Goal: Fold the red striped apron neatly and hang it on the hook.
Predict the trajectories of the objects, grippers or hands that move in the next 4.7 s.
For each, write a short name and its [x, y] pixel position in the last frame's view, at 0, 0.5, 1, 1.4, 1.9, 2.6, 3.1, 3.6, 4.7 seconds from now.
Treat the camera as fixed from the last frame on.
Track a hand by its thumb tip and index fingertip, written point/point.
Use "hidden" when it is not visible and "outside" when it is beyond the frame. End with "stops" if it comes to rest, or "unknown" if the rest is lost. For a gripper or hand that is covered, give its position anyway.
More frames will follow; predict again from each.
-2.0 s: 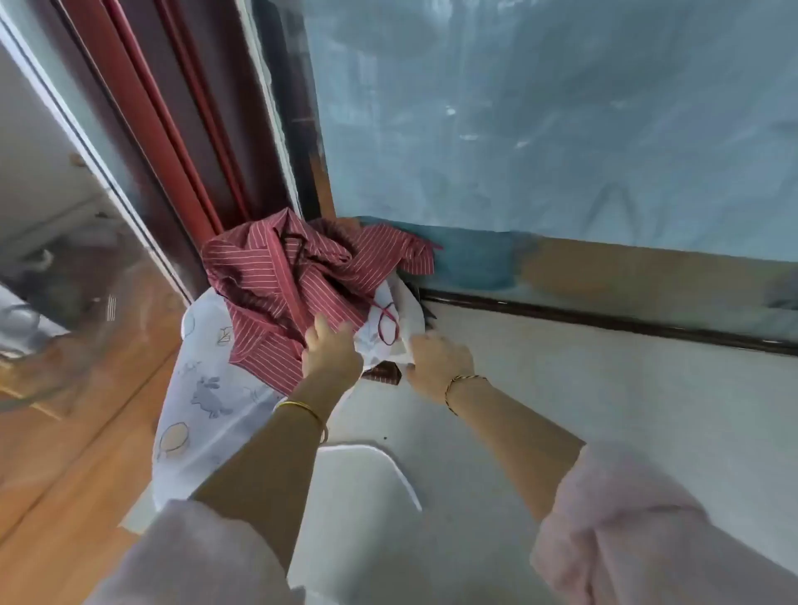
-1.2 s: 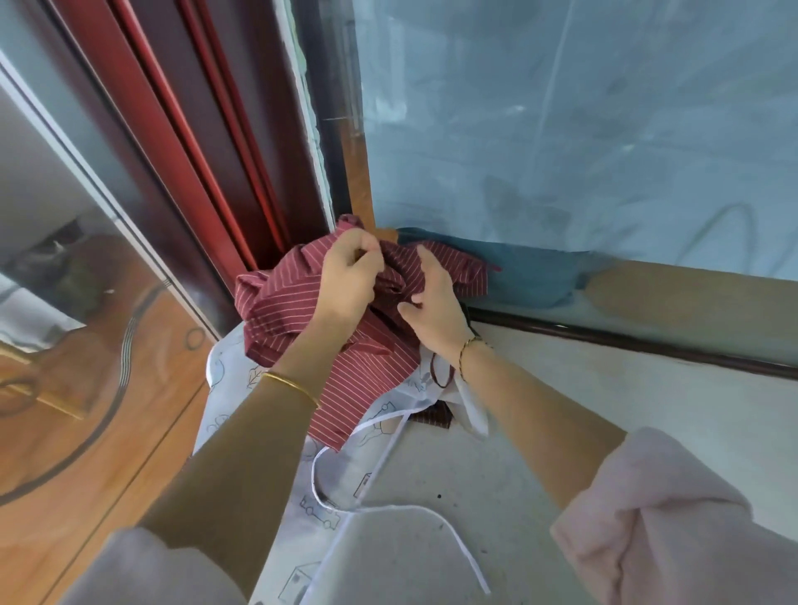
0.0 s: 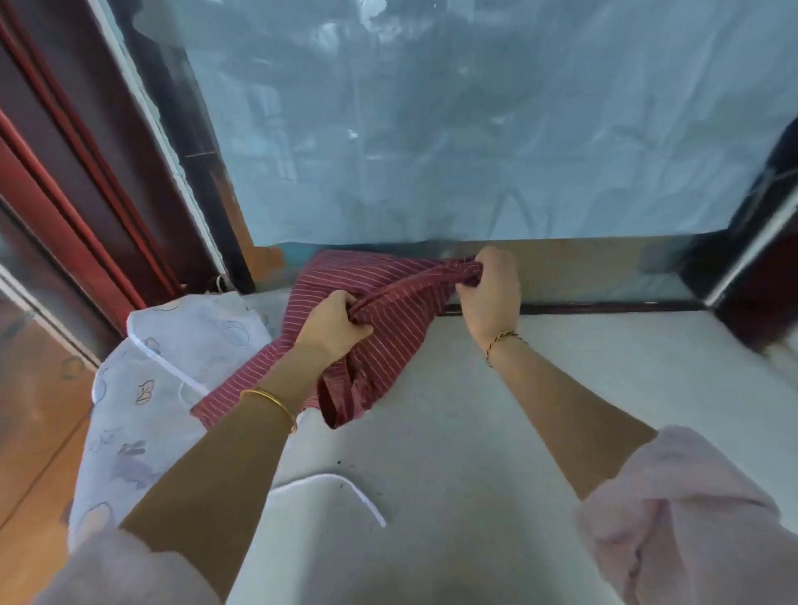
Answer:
red striped apron: [364, 327] [611, 431] outside outside outside outside outside [548, 561] [521, 263]
left hand: [371, 324]/[360, 312] [649, 341]/[665, 362] outside outside outside outside outside [355, 430]/[370, 394] [464, 222]/[459, 190]
right hand: [459, 274]/[469, 276] outside outside/[732, 563] outside outside outside outside [615, 352]/[583, 358] [537, 117]/[510, 116]

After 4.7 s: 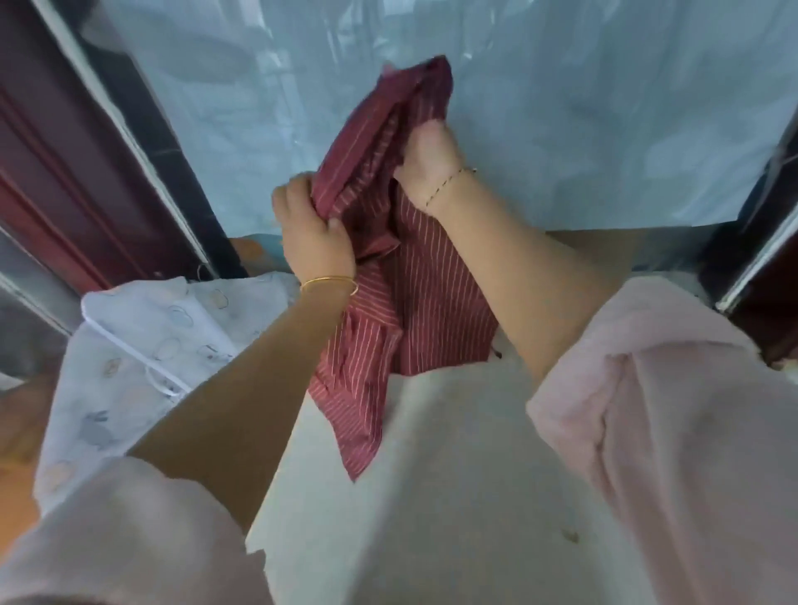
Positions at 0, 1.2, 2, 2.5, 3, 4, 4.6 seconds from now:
red striped apron: [397, 262] [544, 467] [544, 434] [564, 459] [570, 460] [582, 459] [563, 479]
left hand: [319, 220]/[318, 187] [491, 428]/[480, 388] [545, 511]/[522, 499] [533, 558]/[535, 555] [542, 520]/[548, 520] [535, 517]/[542, 503] [429, 550]/[438, 534]
right hand: [401, 107]/[372, 107] [537, 443]/[545, 404] [564, 484]/[551, 473] [576, 592]/[587, 585] outside/[615, 588] [720, 513]/[702, 482] [715, 509]/[699, 495]

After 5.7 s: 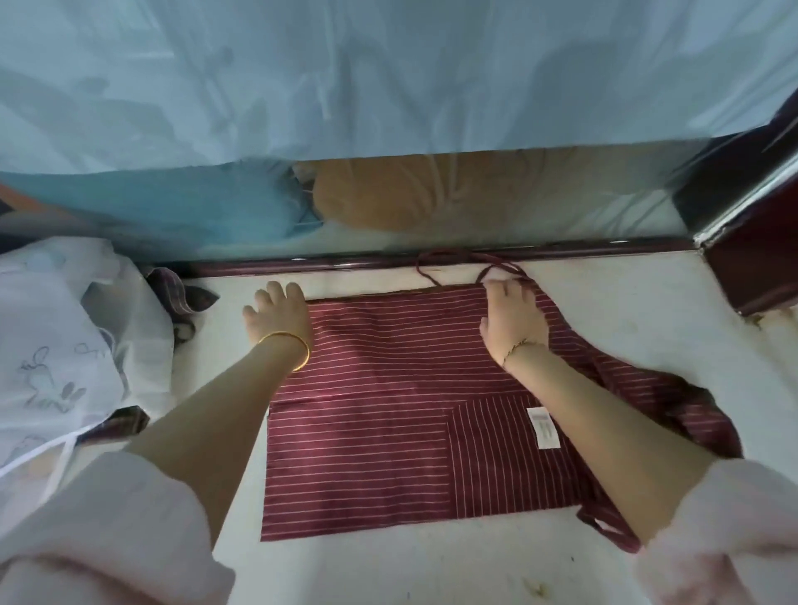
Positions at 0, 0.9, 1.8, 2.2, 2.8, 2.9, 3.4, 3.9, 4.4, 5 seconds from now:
red striped apron: [436, 405] [423, 439] [420, 442] [425, 439] [433, 439] [431, 439] [424, 444] [423, 453] [419, 449] [415, 450]
left hand: [295, 319]/[288, 289] [342, 339]/[343, 319] [374, 332]/[375, 308] [423, 350]/[415, 327] [424, 299]/[424, 289] [403, 281]/[402, 283] [386, 314]/[390, 316] [391, 348]/[388, 330] [385, 340]/[383, 332] [351, 337]/[342, 336]
right hand: [487, 313]/[492, 277] [482, 322]/[475, 304] [475, 307]/[469, 295] [507, 263]/[508, 249] [455, 299]/[466, 317] [444, 295]/[466, 316] [457, 290]/[446, 288] [425, 339]/[432, 340] [427, 331]/[435, 333] [426, 329]/[435, 332]

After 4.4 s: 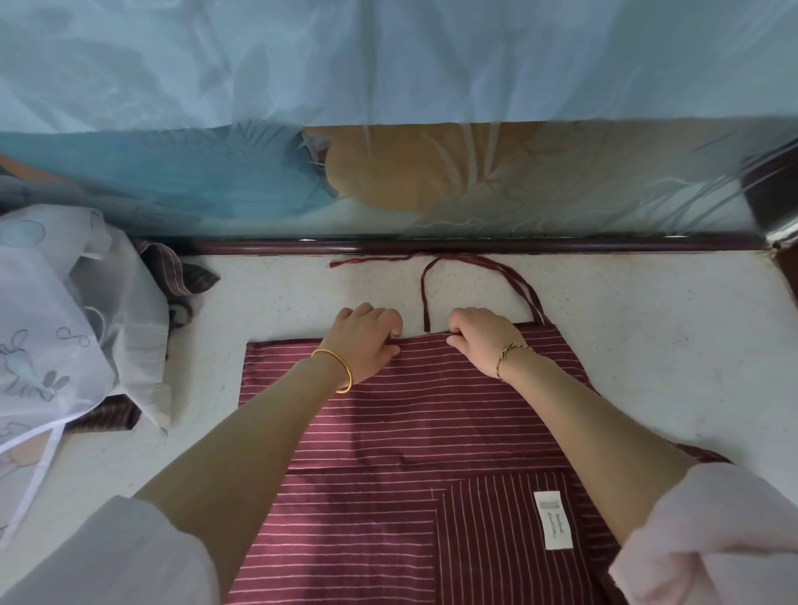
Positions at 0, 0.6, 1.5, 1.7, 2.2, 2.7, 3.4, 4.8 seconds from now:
red striped apron: [430, 462] [426, 462] [438, 472] [428, 470] [412, 473] [436, 496] [461, 509] [482, 474]
left hand: [399, 338]/[397, 329] [362, 331]/[351, 329] [436, 394]/[429, 375] [404, 403]/[401, 366] [605, 497]/[576, 476] [617, 562]/[590, 524] [682, 547]/[647, 513] [645, 502]/[632, 475]
right hand: [447, 330]/[455, 332] [446, 327]/[455, 331] [463, 367]/[464, 351] [479, 420]/[481, 386] [706, 514]/[703, 486] [671, 544]/[690, 485] [783, 541]/[759, 517] [761, 535]/[760, 545]

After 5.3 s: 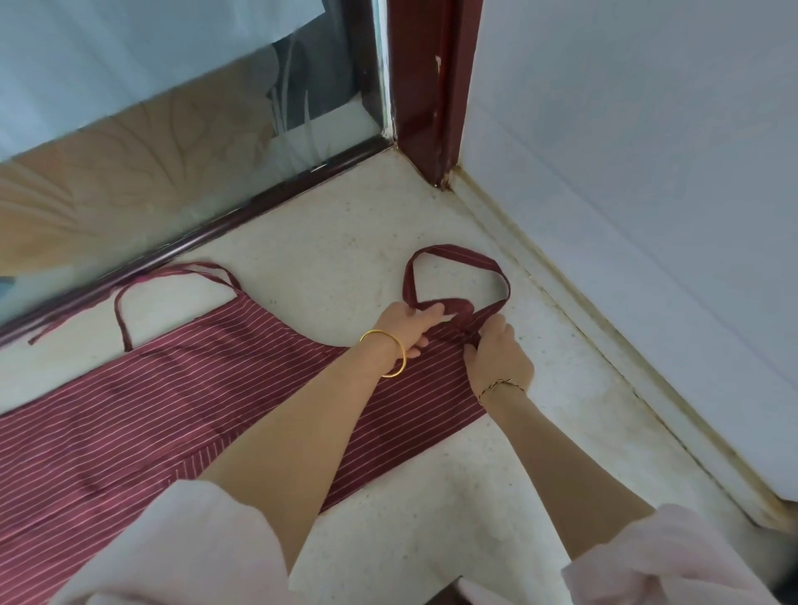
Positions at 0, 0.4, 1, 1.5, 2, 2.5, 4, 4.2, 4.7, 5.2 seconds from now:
red striped apron: [212, 424] [228, 403] [343, 418] [305, 423] [207, 443] [214, 441] [215, 423] [217, 439] [252, 451] [271, 437]
left hand: [441, 308]/[423, 314] [452, 274]/[423, 278] [468, 149]/[472, 145] [490, 129]/[487, 130] [331, 375]/[327, 375] [327, 371]/[324, 370] [42, 385]/[45, 376] [29, 462]/[20, 443] outside/[92, 590] [240, 468]/[270, 411]
right hand: [472, 339]/[489, 331] [459, 316]/[499, 313] [464, 317]/[481, 314] [468, 315]/[476, 314] [478, 323]/[478, 313] [405, 339]/[408, 335] [262, 285]/[253, 293] [288, 328]/[277, 348] [332, 443]/[345, 447] [359, 429]/[355, 443]

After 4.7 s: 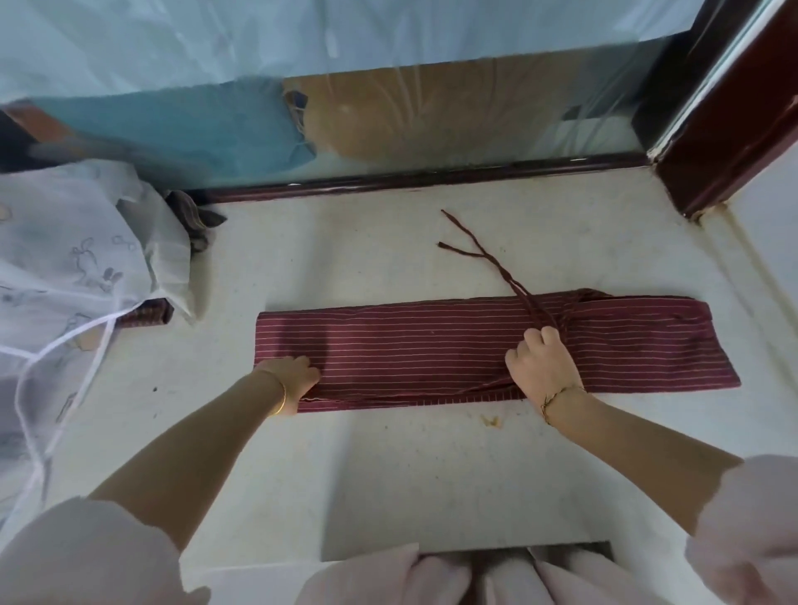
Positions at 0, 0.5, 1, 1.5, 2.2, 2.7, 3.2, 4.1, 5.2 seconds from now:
red striped apron: [468, 349] [476, 348] [451, 349] [504, 392] [518, 398] [517, 388] [524, 405] [544, 342] [515, 291]
left hand: [297, 404]/[308, 388] [436, 360]/[476, 330] [465, 337]/[446, 289] [500, 386]/[518, 366] outside/[504, 569] [439, 571]/[492, 572] [481, 566]/[500, 564] [525, 254]/[537, 253] [506, 191]/[502, 187]
right hand: [545, 373]/[539, 386] [561, 376]/[557, 385] [637, 336]/[670, 287] [543, 383]/[533, 346] [559, 464]/[538, 420] [559, 474]/[537, 420] [570, 478]/[535, 422] [611, 298]/[570, 305] [557, 238]/[562, 250]

